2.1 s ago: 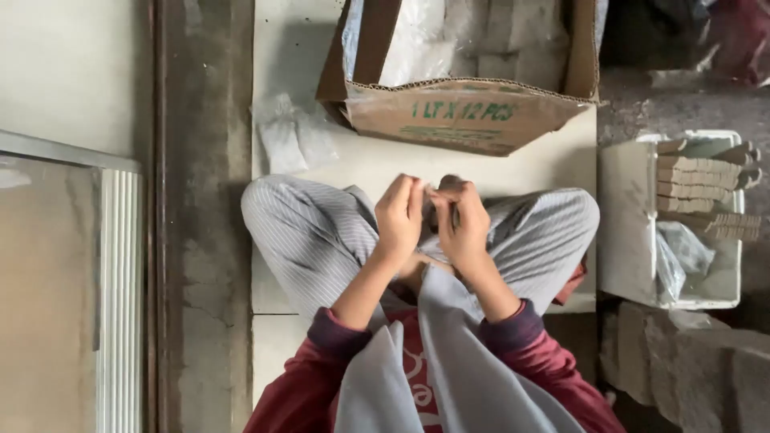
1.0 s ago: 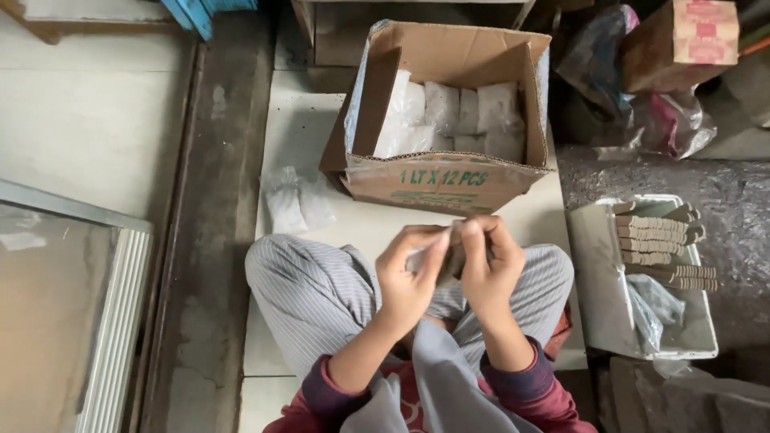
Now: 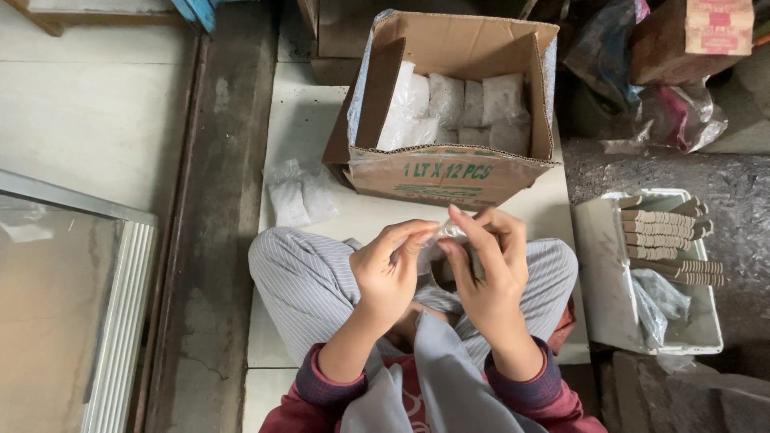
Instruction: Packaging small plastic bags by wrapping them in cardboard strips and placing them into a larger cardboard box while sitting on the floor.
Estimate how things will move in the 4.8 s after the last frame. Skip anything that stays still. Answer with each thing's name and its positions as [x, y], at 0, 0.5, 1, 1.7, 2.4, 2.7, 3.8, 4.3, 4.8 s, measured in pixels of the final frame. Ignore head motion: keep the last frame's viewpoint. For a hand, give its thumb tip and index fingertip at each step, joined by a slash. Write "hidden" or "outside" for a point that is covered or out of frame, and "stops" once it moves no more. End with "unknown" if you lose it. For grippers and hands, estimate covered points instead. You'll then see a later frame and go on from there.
gray-brown cloth rag: [448, 267] [432, 217] [445, 191] [455, 228] [404, 263] [388, 194] [426, 202] [419, 226] [465, 173]
clear plastic bag of white granules: [436, 250] [399, 241] [427, 236] [420, 196] [390, 197] [393, 231] [405, 257] [417, 282] [401, 279]
left hand: [424, 225]/[431, 225] [415, 220]/[419, 220] [418, 213]/[420, 214] [374, 163]/[386, 158] [330, 166]/[417, 143] [330, 168]/[407, 145] [350, 229]/[406, 201] [383, 243]/[436, 226] [409, 269]/[446, 232]
right hand: [450, 234]/[457, 210] [407, 249]/[405, 200] [471, 192]/[473, 170] [481, 200]/[470, 173] [397, 294]/[382, 238] [384, 201]/[386, 144] [427, 206]/[416, 174] [390, 234]/[380, 213] [419, 181]/[426, 182]

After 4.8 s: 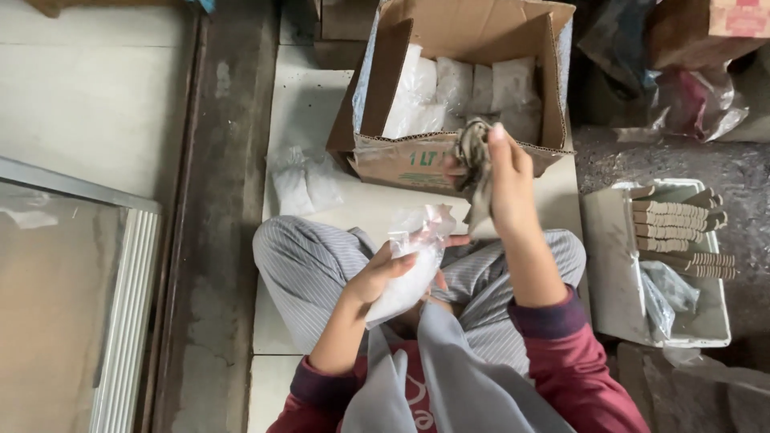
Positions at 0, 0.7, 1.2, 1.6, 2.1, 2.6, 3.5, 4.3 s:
gray-brown cloth rag: [474, 162] [529, 159] [483, 233] [464, 247] [472, 245] [473, 243] [478, 267] [473, 276]
clear plastic bag of white granules: [407, 271] [406, 291] [403, 291] [401, 292] [401, 290] [425, 250] [442, 243] [430, 252]
left hand: [415, 261]/[453, 223] [405, 277]/[472, 275] [410, 270]/[466, 266] [423, 264]/[455, 278] [429, 278]/[448, 275] [420, 226]/[420, 227] [438, 232]/[434, 249] [420, 227]/[440, 225]
right hand: [426, 171]/[433, 172] [543, 110]/[531, 133] [447, 241]/[444, 236] [430, 239]/[441, 248] [437, 243]/[428, 238] [446, 233]/[451, 235] [457, 244]/[455, 247] [446, 259]/[437, 259]

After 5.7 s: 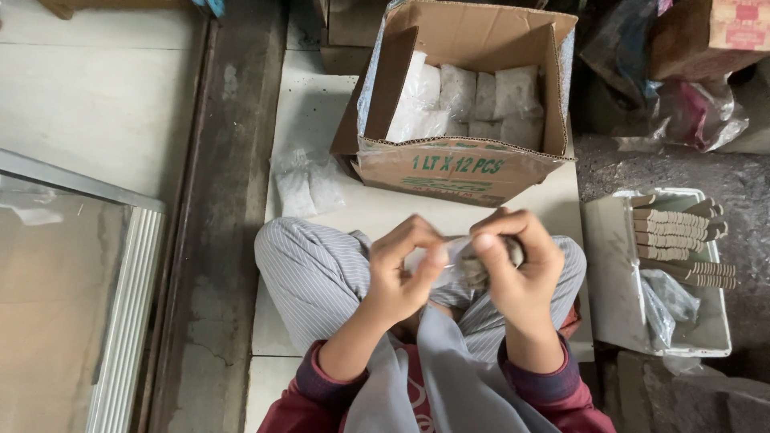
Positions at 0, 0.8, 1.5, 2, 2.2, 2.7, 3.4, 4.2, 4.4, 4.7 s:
gray-brown cloth rag: [493, 259] [432, 205] [426, 203] [437, 204] [452, 212] [430, 239] [453, 222] [445, 210] [417, 225] [398, 247]
clear plastic bag of white granules: [448, 265] [430, 255] [377, 195] [400, 208] [399, 209] [386, 194] [398, 203] [383, 208] [370, 210] [342, 222]
left hand: [447, 247]/[448, 258] [397, 214]/[446, 212] [340, 204]/[355, 164] [348, 181]/[393, 154] [350, 191]/[387, 169] [327, 186]/[357, 156] [346, 177]/[375, 150] [333, 184]/[366, 158] [322, 189]/[354, 164] [285, 201]/[312, 176]
right hand: [479, 236]/[479, 242] [457, 188]/[447, 144] [396, 253]/[392, 212] [448, 185]/[434, 149] [456, 193]/[437, 172] [400, 285]/[409, 257] [428, 259]/[422, 258] [432, 248]/[422, 240] [401, 255]/[399, 252] [406, 230]/[407, 211]

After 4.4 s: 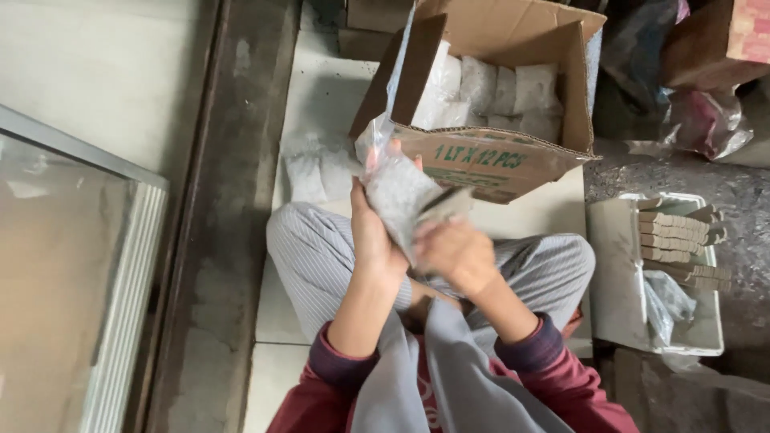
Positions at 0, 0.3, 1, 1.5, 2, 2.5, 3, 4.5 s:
gray-brown cloth rag: [443, 214] [432, 234] [425, 259] [493, 250] [460, 263] [473, 195] [516, 195] [473, 211]
clear plastic bag of white granules: [401, 196] [370, 206] [379, 226] [453, 270] [436, 250] [430, 270] [454, 271] [425, 206]
left hand: [354, 172]/[386, 148] [316, 181]/[346, 156] [330, 219]/[345, 197] [437, 249]/[443, 201] [412, 209]/[434, 174] [420, 237]/[455, 215] [444, 240]/[479, 217] [392, 166]/[431, 133]
right hand: [426, 243]/[423, 240] [442, 216]/[442, 198] [446, 263]/[443, 235] [486, 244]/[476, 217] [445, 269]/[437, 251] [461, 238]/[437, 211] [500, 169]/[489, 176] [480, 209]/[484, 163]

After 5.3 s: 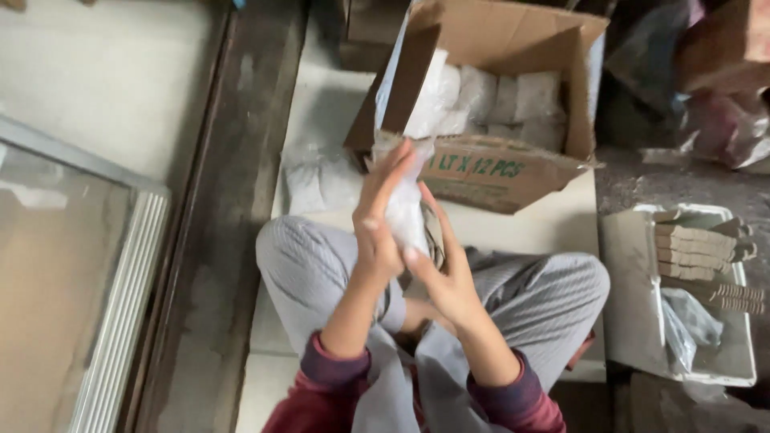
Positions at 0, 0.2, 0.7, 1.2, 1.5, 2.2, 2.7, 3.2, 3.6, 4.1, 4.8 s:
gray-brown cloth rag: [431, 241] [401, 231] [332, 185] [351, 200] [417, 208] [492, 258] [494, 256] [511, 248] [544, 204] [487, 109] [577, 109]
clear plastic bag of white granules: [405, 202] [376, 187] [305, 145] [315, 174] stops
clear plastic bag of white granules: [450, 123] [450, 123] [450, 123] [450, 123] [450, 123] [444, 157] [447, 153] [494, 64] [472, 80] [477, 102] [471, 146]
left hand: [364, 228]/[413, 155] [363, 180]/[384, 139] [308, 167]/[295, 152] [316, 198]/[292, 182] [332, 141]/[324, 125] [458, 148]/[467, 113] [461, 157]/[469, 132] [482, 90]/[481, 63] [468, 61]/[442, 52] [448, 111]/[434, 105] [471, 159]/[460, 165]
right hand: [405, 248]/[427, 186] [379, 228]/[387, 197] [315, 160]/[332, 161] [335, 196]/[353, 199] [397, 201]/[404, 211] [475, 248]/[468, 249] [479, 245]/[472, 247] [494, 237]/[486, 239] [584, 197]/[572, 168] [474, 127]/[467, 89] [566, 121]/[572, 78]

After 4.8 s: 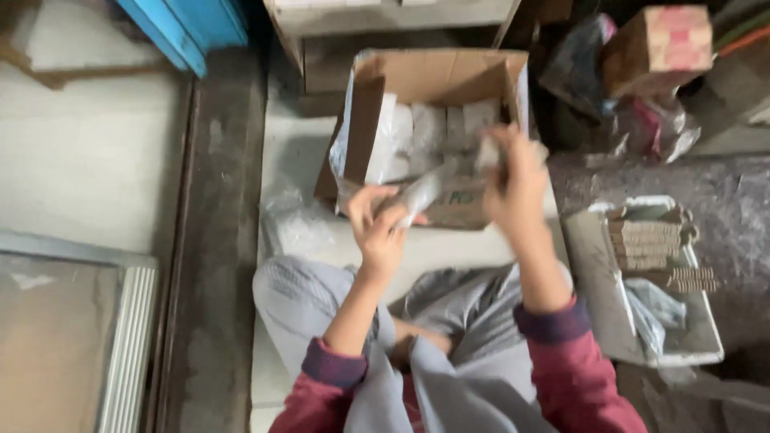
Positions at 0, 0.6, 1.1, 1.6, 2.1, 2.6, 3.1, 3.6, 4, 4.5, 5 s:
gray-brown cloth rag: [499, 156] [482, 186] [516, 209] [418, 227] [423, 215] [417, 253] [403, 244] [442, 258] [464, 272] [449, 276] [463, 256]
clear plastic bag of white granules: [415, 198] [426, 224] [404, 218] [412, 204] [397, 240] [408, 222] [418, 236] [399, 257] [409, 276] [395, 257] [405, 260]
left hand: [418, 207]/[409, 215] [422, 236]/[403, 240] [350, 200]/[369, 194] [369, 221]/[392, 211] [370, 252]/[385, 241] [347, 233]/[392, 218] [354, 226]/[380, 228] [350, 257]/[375, 238] [368, 258]/[388, 243] [337, 243]/[362, 234] [358, 230]/[374, 236]
right hand: [494, 165]/[489, 134] [480, 183]/[485, 174] [575, 172]/[556, 153] [386, 267]/[386, 220] [422, 217]/[407, 173] [394, 291]/[392, 247] [388, 262]/[376, 230] [446, 258]/[435, 224] [460, 237]/[436, 222] [450, 269]/[449, 271] [486, 228]/[447, 225]

